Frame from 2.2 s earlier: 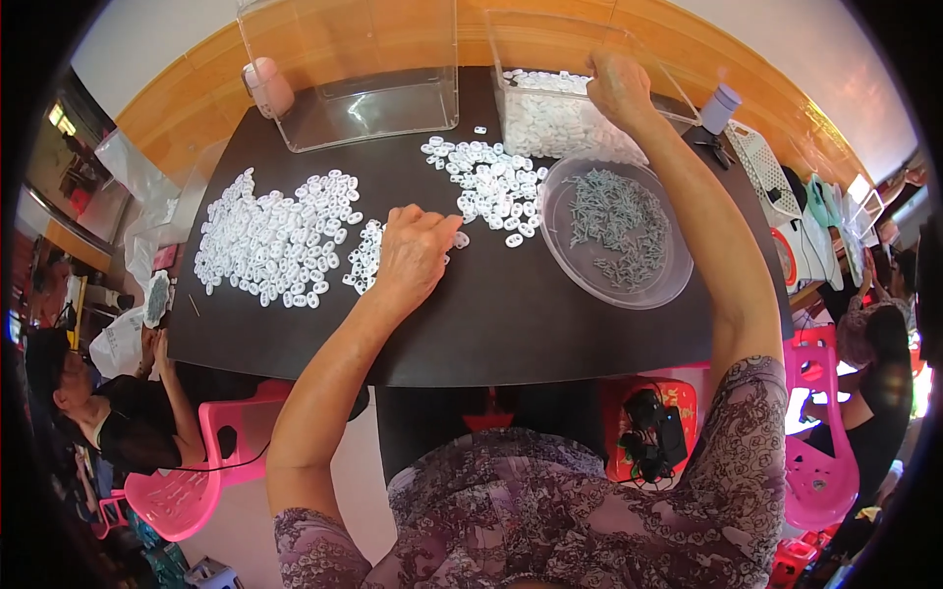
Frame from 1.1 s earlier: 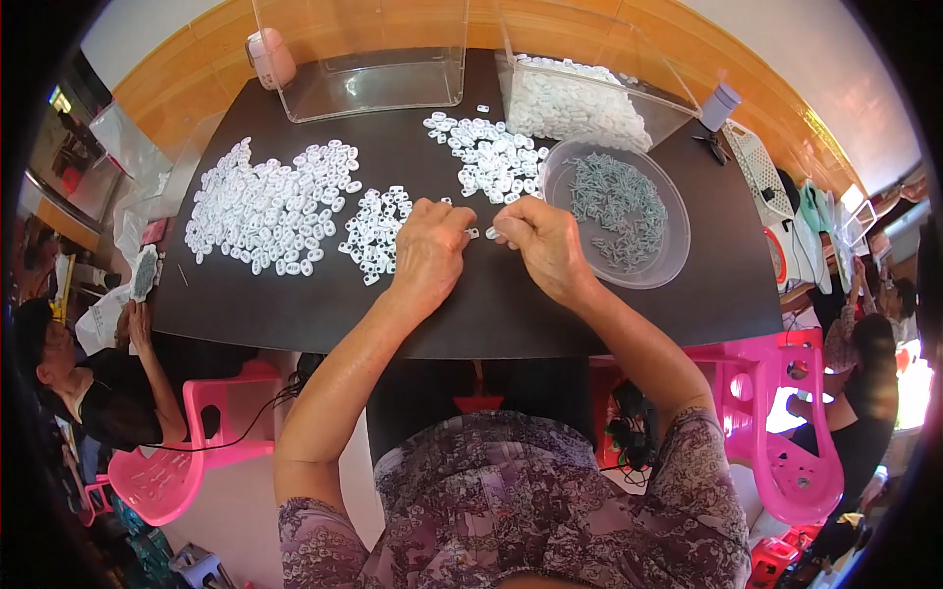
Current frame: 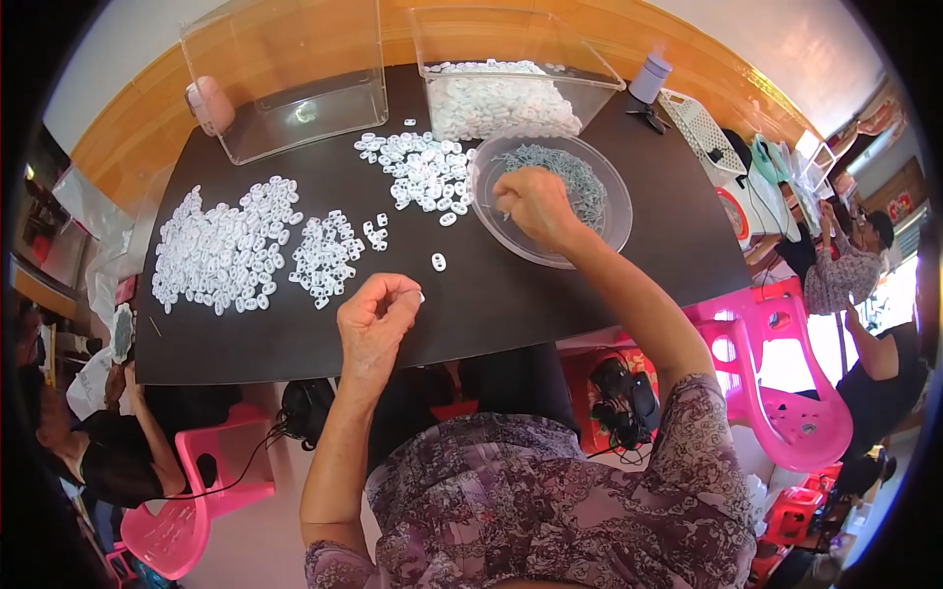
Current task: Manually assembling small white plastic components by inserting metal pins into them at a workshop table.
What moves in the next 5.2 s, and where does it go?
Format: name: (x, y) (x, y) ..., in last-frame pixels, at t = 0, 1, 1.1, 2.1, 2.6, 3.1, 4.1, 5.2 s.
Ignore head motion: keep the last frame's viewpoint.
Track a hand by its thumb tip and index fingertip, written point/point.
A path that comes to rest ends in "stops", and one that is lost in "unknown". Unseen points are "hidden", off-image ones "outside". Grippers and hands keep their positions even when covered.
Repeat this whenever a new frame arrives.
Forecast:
small white plastic insert: (420, 297) (411, 325) (410, 326) (412, 339) (406, 342) (410, 349) (404, 344) (390, 340)
small grey metal pin: hidden (421, 317) (420, 320) (420, 335) (416, 337) (415, 346) hidden (398, 332)
left hand: (415, 294)/(416, 291) (415, 327)/(410, 312) (413, 328)/(410, 314) (415, 342)/(417, 333) (410, 344)/(409, 334) (413, 350)/(412, 343) (410, 350)/(389, 309) (392, 342)/(390, 326)
right hand: (503, 199)/(503, 195) (435, 316)/(431, 307) (433, 322)/(429, 313) (429, 336)/(425, 323) (428, 337)/(421, 330) (427, 346)/(420, 339) (422, 334)/(422, 332) (448, 271)/(453, 266)

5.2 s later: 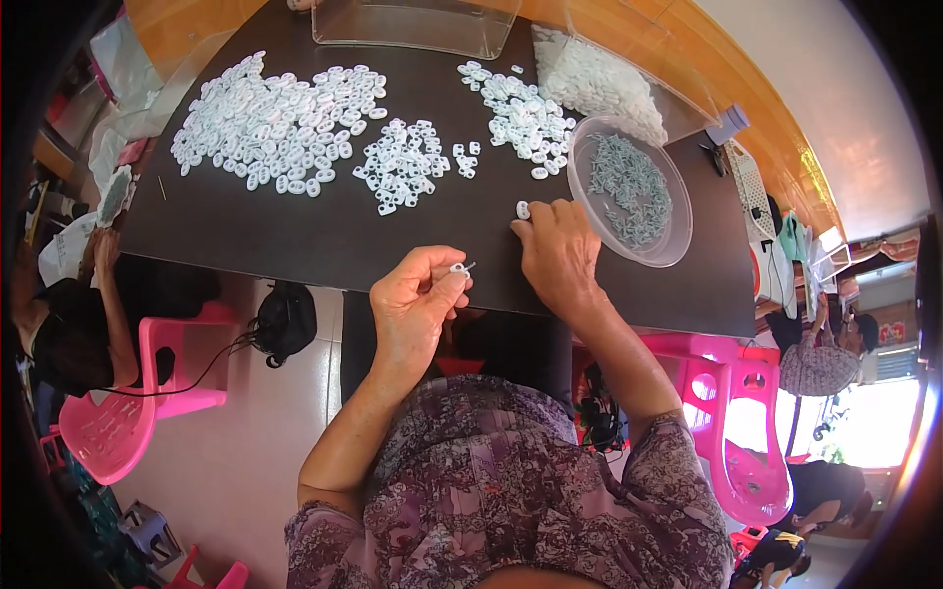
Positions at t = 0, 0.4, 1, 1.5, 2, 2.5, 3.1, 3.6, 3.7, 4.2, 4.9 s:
white oval two-hole plastic shell: (523, 211) (515, 214) (483, 246) (470, 250) (464, 253) (461, 259) (469, 261) (473, 267) (471, 270) (462, 271) (458, 280)
small white plastic insert: (458, 271) (453, 268) (461, 267) (456, 266) (456, 269) (455, 268) (469, 270) (470, 277) (470, 279) (461, 282) (458, 291)
left hand: (460, 274)/(463, 256) (457, 271)/(457, 256) (465, 270)/(461, 244) (460, 269)/(455, 243) (461, 273)/(455, 243) (459, 268)/(458, 241) (454, 265)/(461, 248) (459, 277)/(459, 248) (458, 279)/(457, 250) (446, 275)/(453, 255) (447, 289)/(450, 262)
right hand: (525, 222)/(533, 219) (518, 215)/(529, 214) (495, 240)/(488, 234) (483, 246)/(479, 237) (479, 255)/(474, 245) (473, 271)/(466, 251) (474, 279)/(477, 252) (471, 288)/(480, 255) (470, 289)/(480, 256) (461, 287)/(471, 257) (459, 297)/(470, 264)

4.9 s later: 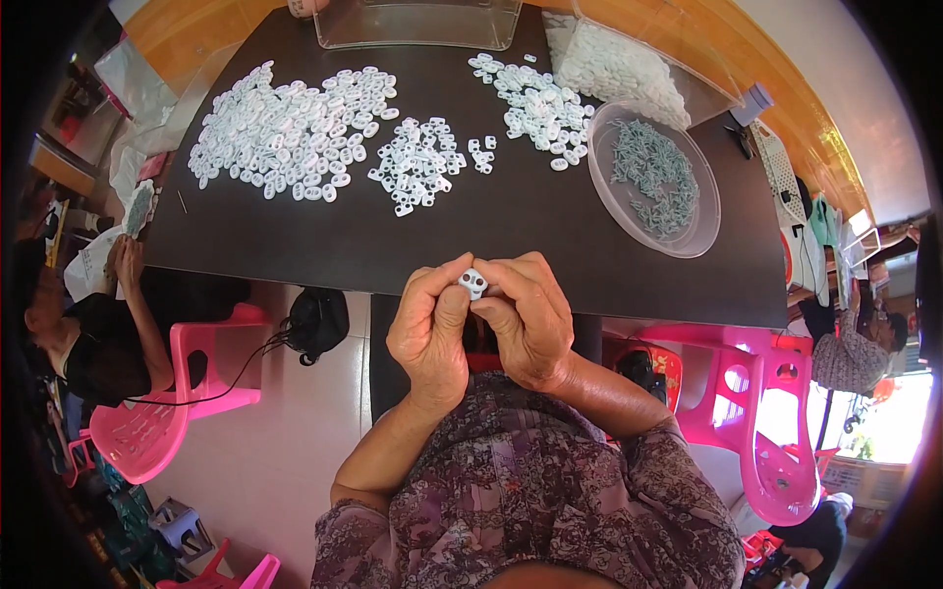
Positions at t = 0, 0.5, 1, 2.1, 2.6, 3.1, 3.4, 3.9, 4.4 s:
white oval two-hole plastic shell: (471, 281) (471, 286) (473, 291) (577, 183) hidden hidden hidden hidden hidden
white oval two-hole plastic shell: hidden hidden hidden hidden hidden hidden hidden (517, 188) (532, 213)
left hand: (463, 290)/(466, 261) (460, 296)/(462, 267) (460, 303)/(463, 276) (481, 223)/(498, 193) (499, 152)/(524, 134) (489, 150)/(511, 130) (497, 157)/(514, 145) (502, 175)/(513, 167) (506, 155)/(510, 156)
right hand: (477, 297)/(485, 264) (475, 293)/(481, 265) (465, 300)/(479, 272) (592, 188)/(593, 174) (637, 1)/outside (638, 43)/(637, 35) (631, 123)/(629, 113) (576, 188)/(576, 180) (573, 192)/(573, 184)

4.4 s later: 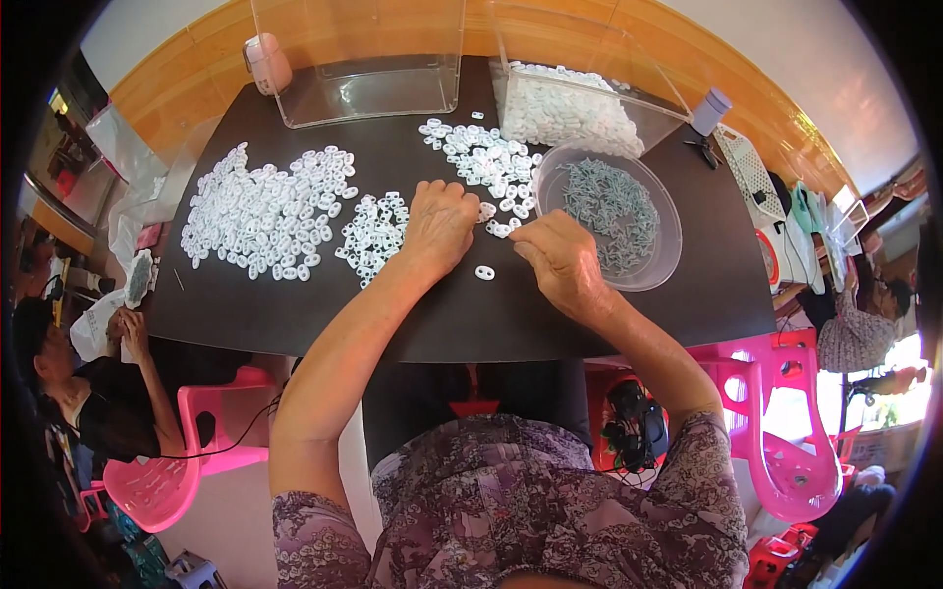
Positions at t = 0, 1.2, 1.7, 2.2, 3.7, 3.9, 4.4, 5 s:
small white plastic insert: hidden (459, 307) (466, 320) (473, 327) (474, 325) (480, 322) (460, 331) (451, 335)
small grey metal pin: hidden hidden hidden hidden (582, 238) (544, 278) (469, 327) (459, 329)
left hand: (462, 217)/(465, 217) (456, 302)/(455, 291) (469, 319)/(471, 310) (473, 326)/(478, 315) (475, 324)/(479, 311) (475, 321)/(476, 314) (461, 330)/(466, 325) (457, 338)/(457, 332)
right hand: (522, 245)/(521, 238) (577, 265)/(574, 261) (609, 243)/(608, 237) (593, 243)/(597, 239) (591, 243)/(589, 233) (554, 275)/(554, 259) (480, 327)/(480, 308) (471, 331)/(469, 315)

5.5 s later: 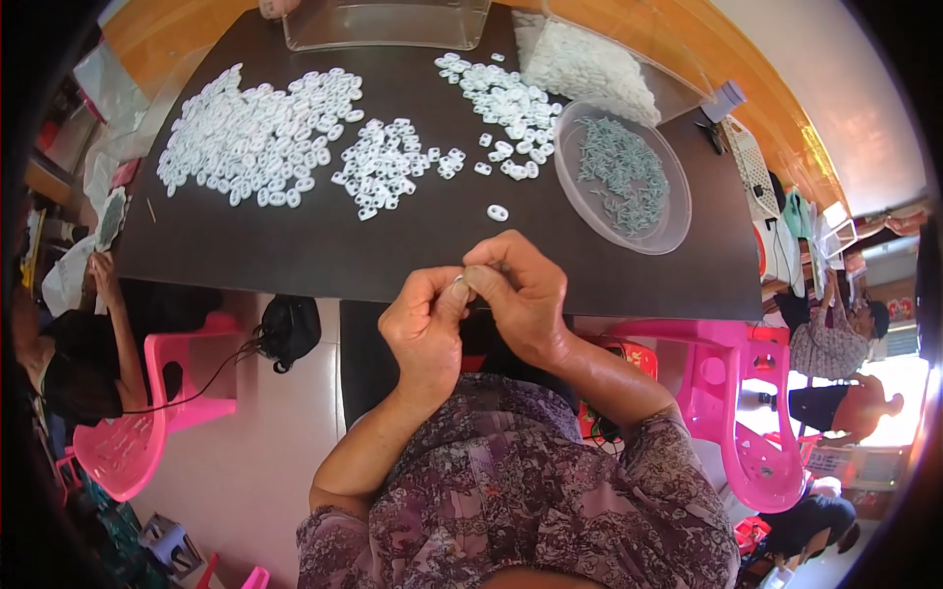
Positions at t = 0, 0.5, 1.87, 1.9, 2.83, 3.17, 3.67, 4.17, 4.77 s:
white oval two-hole plastic shell: (498, 212) (498, 212) (478, 247) (478, 247) (464, 259) (465, 258) (466, 259) (466, 257) (463, 269)
small white plastic insert: (460, 278) (449, 261) (454, 261) (453, 261) (455, 265) (460, 267) (468, 267) (468, 268) (465, 279)
small grey metal pin: (466, 275) (461, 257) (467, 256) (466, 256) hidden hidden hidden hidden hidden
left hand: (466, 280)/(465, 279) (449, 260)/(451, 257) (455, 262)/(460, 255) (455, 262)/(459, 254) (462, 266)/(460, 251) (462, 268)/(461, 245) (464, 263)/(463, 240) (457, 263)/(458, 243) (456, 276)/(453, 252)
right hand: (473, 270)/(473, 260) (517, 214)/(517, 199) (486, 246)/(478, 232) (486, 246)/(478, 233) (478, 257)/(469, 246) (480, 256)/(472, 246) (483, 264)/(475, 250) (477, 276)/(474, 247) (471, 288)/(467, 260)

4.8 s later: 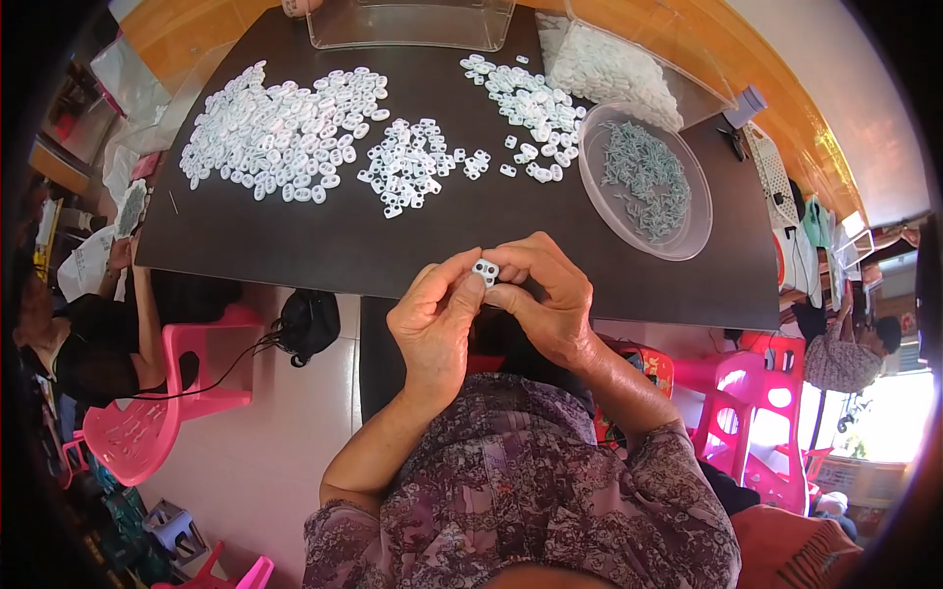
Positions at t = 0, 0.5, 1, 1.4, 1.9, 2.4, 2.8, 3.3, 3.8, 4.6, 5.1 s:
white oval two-hole plastic shell: (486, 269) (485, 272) (477, 276) (482, 277) (485, 284) (484, 290) (487, 286) (424, 209) (611, 6) hidden hidden
left hand: (478, 277)/(476, 252) (478, 281)/(475, 257) (467, 284)/(466, 264) (468, 282)/(469, 261) (470, 292)/(473, 268) (471, 299)/(476, 278) (473, 293)/(476, 274) (416, 203)/(419, 196) outside/(595, 1) (500, 148)/(506, 143) (486, 147)/(489, 136)
right hand: (493, 289)/(489, 261) (492, 291)/(492, 259) (486, 294)/(487, 263) (488, 291)/(491, 263) (484, 293)/(495, 268) (483, 297)/(494, 275) (483, 294)/(495, 273) (573, 281)/(571, 269) (554, 291)/(561, 281) (550, 293)/(559, 278) (645, 217)/(648, 208)

